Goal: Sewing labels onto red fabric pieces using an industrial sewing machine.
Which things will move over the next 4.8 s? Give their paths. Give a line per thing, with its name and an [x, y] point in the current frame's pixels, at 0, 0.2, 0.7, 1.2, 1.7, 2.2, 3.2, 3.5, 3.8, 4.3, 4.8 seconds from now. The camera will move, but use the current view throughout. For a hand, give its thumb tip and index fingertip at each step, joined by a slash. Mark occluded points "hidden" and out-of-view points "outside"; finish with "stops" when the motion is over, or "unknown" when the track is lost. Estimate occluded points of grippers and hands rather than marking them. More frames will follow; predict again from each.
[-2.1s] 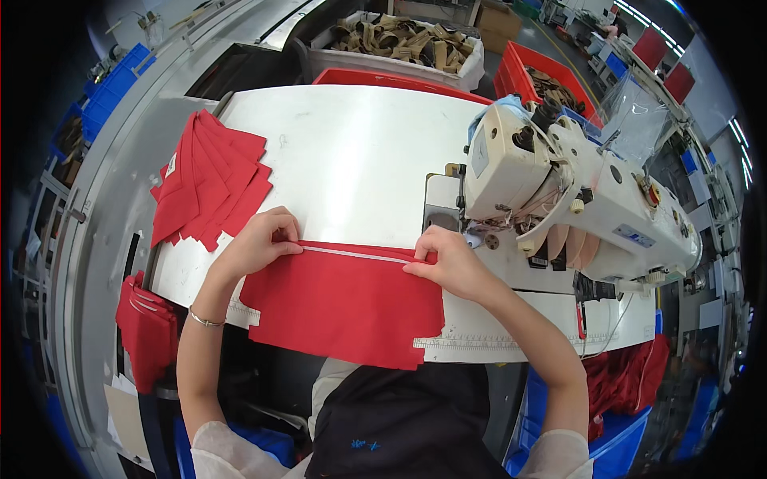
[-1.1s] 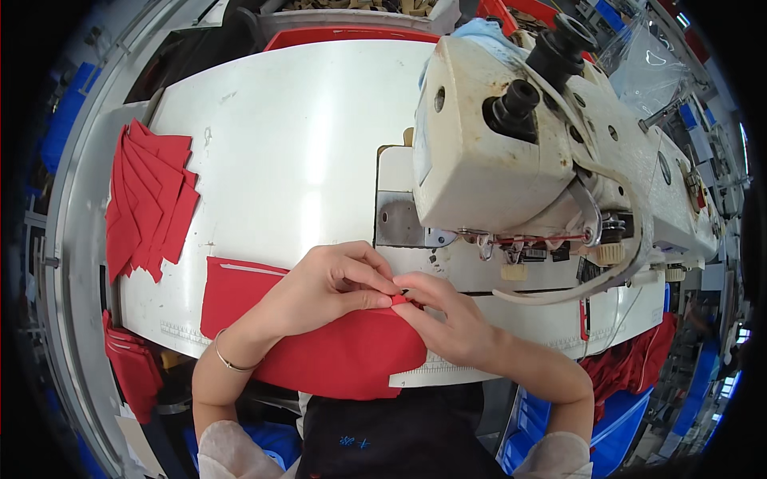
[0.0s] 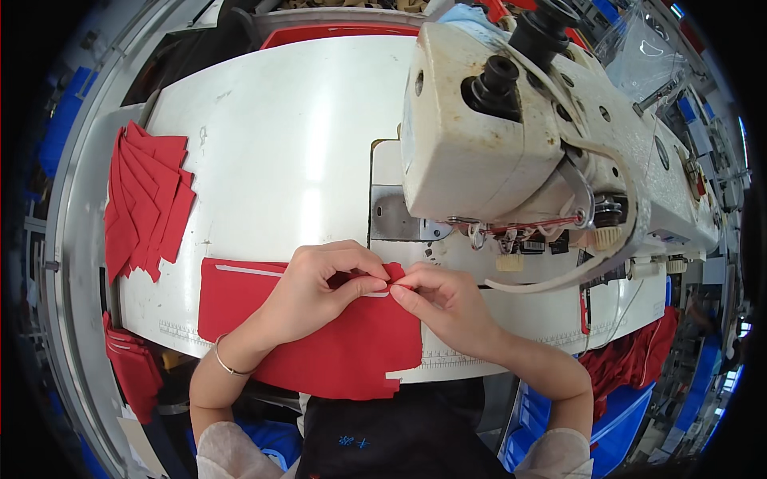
red fabric piece with grey zipper strip: [314, 333] [313, 333] [312, 329] [311, 328] [306, 325] [309, 330] [307, 298] [303, 282] stops
left hand: [377, 284]/[382, 278] [378, 284]/[382, 276] [388, 295]/[392, 276] [381, 292]/[391, 276] [383, 293]/[389, 279] [381, 286]/[384, 278] [401, 272]/[410, 262] [401, 261]/[399, 261] [397, 266]/[394, 264] stops
right hand: [400, 296]/[393, 294] [402, 294]/[389, 289] [402, 287]/[394, 289] [403, 293]/[389, 288] [404, 290]/[395, 285] [401, 291]/[393, 292] [429, 310]/[408, 294] [425, 312]/[416, 287] [422, 320]/[414, 291] [422, 321]/[413, 296] [420, 324]/[414, 298]

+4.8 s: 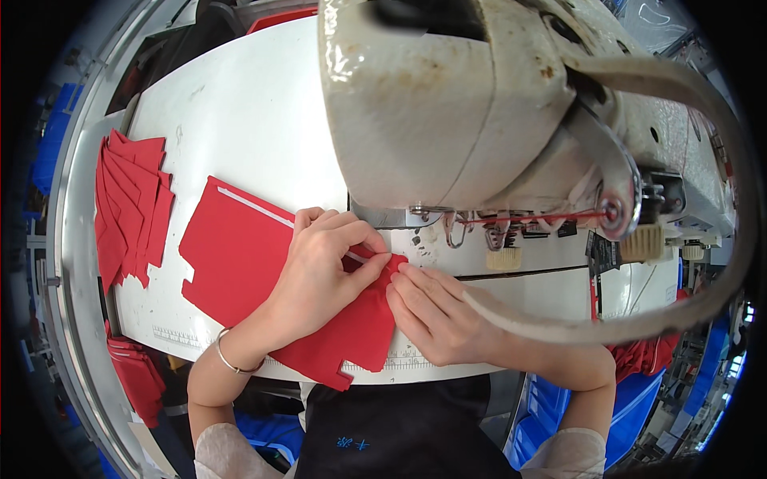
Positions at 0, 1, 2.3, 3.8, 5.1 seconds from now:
red fabric piece with grey zipper strip: [278, 281] [276, 282] [297, 246] [297, 259] [297, 234]
left hand: [381, 255]/[374, 255] [379, 259]/[375, 257] [377, 215]/[384, 193] [346, 261]/[370, 251] [379, 236]/[388, 224]
right hand: [412, 319]/[403, 292] [414, 317]/[406, 292] [416, 281]/[407, 256] [419, 303]/[424, 298] [430, 267]/[411, 251]

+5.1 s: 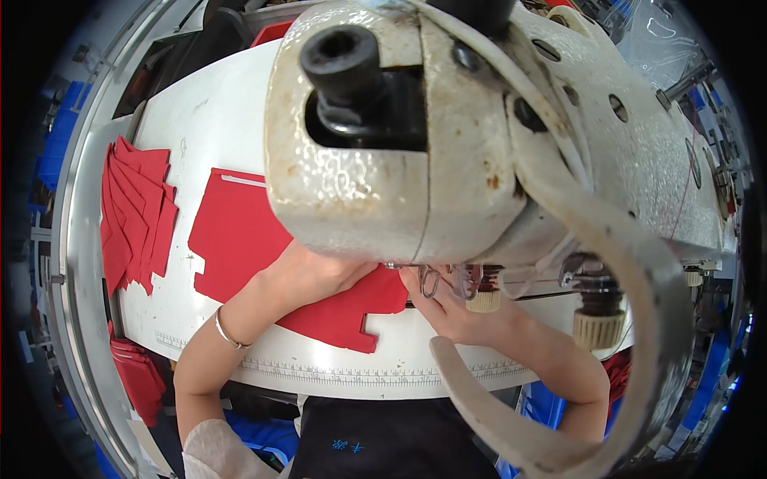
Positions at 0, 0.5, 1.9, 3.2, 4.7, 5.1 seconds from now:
black printed labels: hidden hidden hidden [559, 244] [394, 336] [381, 363]
left hand: [372, 259]/[380, 248] [369, 254]/[378, 242] [381, 305]/[386, 285] [229, 375]/[231, 392] [388, 331]/[416, 329] [374, 365]/[393, 370]
right hand: [420, 290]/[401, 276] [424, 281]/[403, 265] [428, 296]/[414, 282] [565, 265]/[563, 246] [509, 314]/[513, 294] [399, 409]/[397, 392]

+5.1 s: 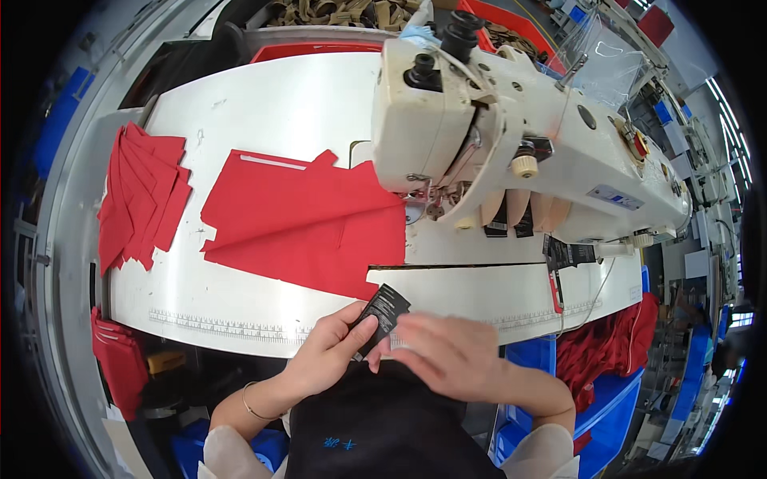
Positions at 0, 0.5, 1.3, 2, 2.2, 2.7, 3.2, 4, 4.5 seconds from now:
red fabric piece with grey zipper strip: [309, 223] [309, 223] [309, 223] [309, 223] [302, 221] [300, 219] [295, 223] [285, 234] [284, 239]
black printed labels: [380, 317] [378, 330] [377, 334] [373, 247] [365, 247] [357, 238] [360, 236] hidden hidden
left hand: [374, 318]/[390, 326] [374, 336]/[382, 344] [377, 336]/[382, 345] [352, 232]/[356, 222] [356, 180]/[360, 141] [358, 181]/[360, 143] [363, 243]/[369, 230] [354, 244]/[364, 233] [359, 248]/[368, 237]
right hand: [399, 359]/[400, 331] [394, 360]/[385, 297] [399, 364]/[409, 307] [423, 291]/[418, 273] [421, 279]/[414, 266] [411, 274]/[411, 263] [410, 271]/[405, 257] [409, 282]/[407, 275] [409, 289]/[411, 289]

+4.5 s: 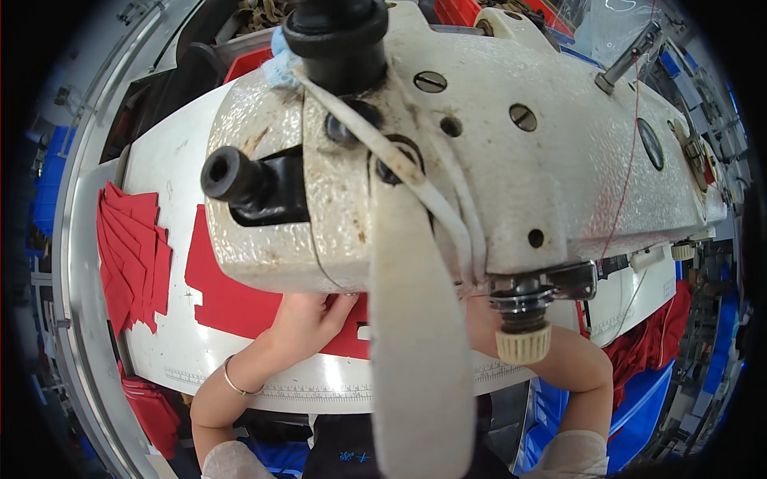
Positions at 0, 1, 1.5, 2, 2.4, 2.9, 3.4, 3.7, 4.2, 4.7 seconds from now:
red fabric piece with grey zipper strip: [270, 295] [261, 301] [254, 306] [271, 295] [274, 275] [264, 293] [265, 293] [262, 287] [260, 235] [260, 226]
left hand: [350, 295]/[358, 281] [361, 310]/[364, 285] [355, 328]/[363, 310] [356, 307]/[372, 285] [358, 303]/[370, 281] [364, 321]/[375, 298] [356, 320]/[373, 296] [346, 323]/[375, 294] [333, 271]/[351, 256] [320, 244]/[336, 220]
right hand: [414, 324]/[416, 325] [420, 324]/[431, 317] [418, 311]/[419, 298] [416, 299]/[417, 294] [415, 290]/[408, 284] [424, 327]/[439, 331] [427, 333]/[442, 331] [421, 329]/[427, 326] [428, 301]/[424, 290] [419, 301]/[417, 287]

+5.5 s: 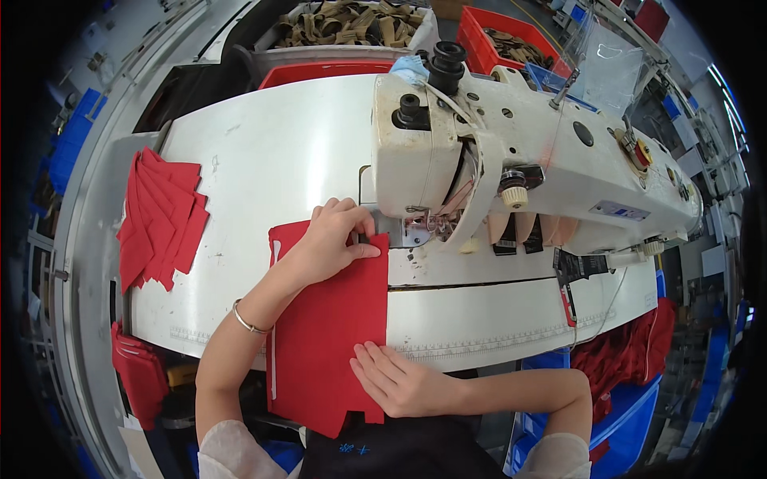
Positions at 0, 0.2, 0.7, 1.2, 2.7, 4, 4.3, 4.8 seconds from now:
red fabric piece with grey zipper strip: [327, 321] [332, 330] [347, 319] [348, 319] [354, 307] [353, 314] [354, 312] [354, 296]
left hand: [371, 255]/[364, 237] [385, 263]/[374, 256] [399, 263]/[393, 239] [399, 260]/[392, 241] [376, 259]/[381, 252] [362, 411]/[372, 402] [360, 411]/[368, 400] [393, 402]/[394, 385]
right hand: [383, 385]/[364, 359] [409, 312]/[392, 288] [426, 307]/[407, 282] [427, 308]/[408, 281] [427, 290]/[400, 272] [416, 395]/[395, 379] [415, 399]/[392, 383] [422, 413]/[411, 397]

